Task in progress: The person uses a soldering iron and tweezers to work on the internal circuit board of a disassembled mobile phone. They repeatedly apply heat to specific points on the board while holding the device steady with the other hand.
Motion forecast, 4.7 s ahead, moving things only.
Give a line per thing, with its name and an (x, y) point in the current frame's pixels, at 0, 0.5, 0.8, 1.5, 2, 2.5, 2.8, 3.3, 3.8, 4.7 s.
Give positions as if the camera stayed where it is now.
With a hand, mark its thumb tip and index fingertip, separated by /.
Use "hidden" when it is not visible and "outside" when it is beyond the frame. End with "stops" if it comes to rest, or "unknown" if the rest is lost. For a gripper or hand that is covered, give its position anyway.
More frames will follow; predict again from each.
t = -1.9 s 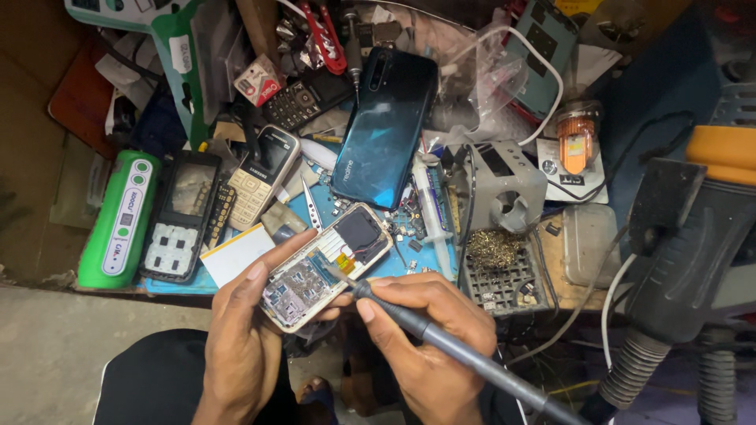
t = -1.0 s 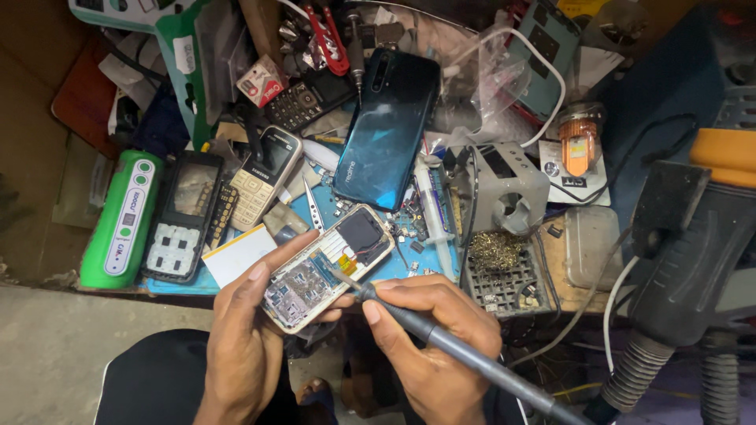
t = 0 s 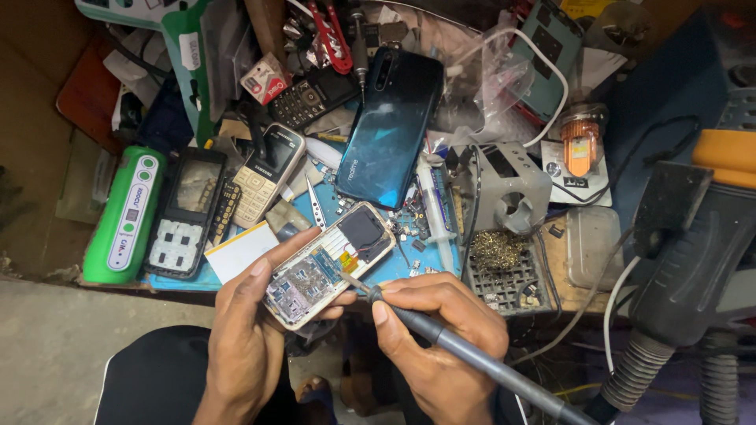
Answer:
grey soldering iron: (465, 352) (466, 354) (455, 355) (457, 352) (455, 348) (450, 348) (441, 349) (442, 348) (443, 344) (441, 342)
right hand: (378, 306)/(392, 295) (380, 308)/(391, 298) (376, 313)/(390, 303) (376, 309)/(392, 298) (375, 305)/(390, 294) (373, 305)/(388, 294) (367, 308)/(384, 296) (366, 306)/(381, 294) (369, 300)/(381, 291) (367, 298)/(379, 287)

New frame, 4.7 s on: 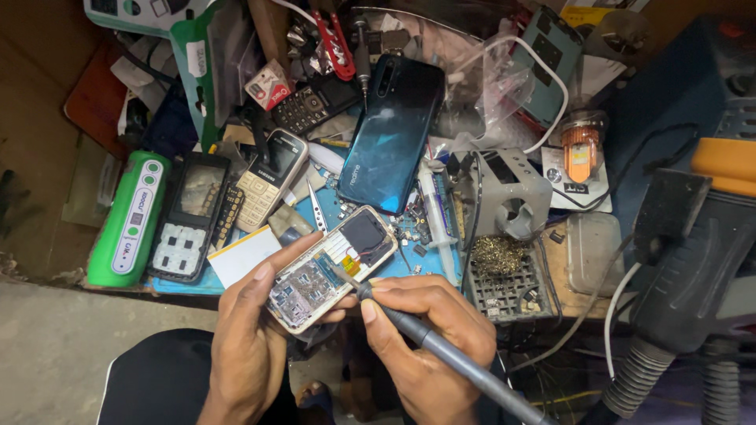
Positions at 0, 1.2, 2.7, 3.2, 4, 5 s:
grey soldering iron: (442, 348) (440, 349) (450, 352) (445, 354) (445, 354) (457, 351)

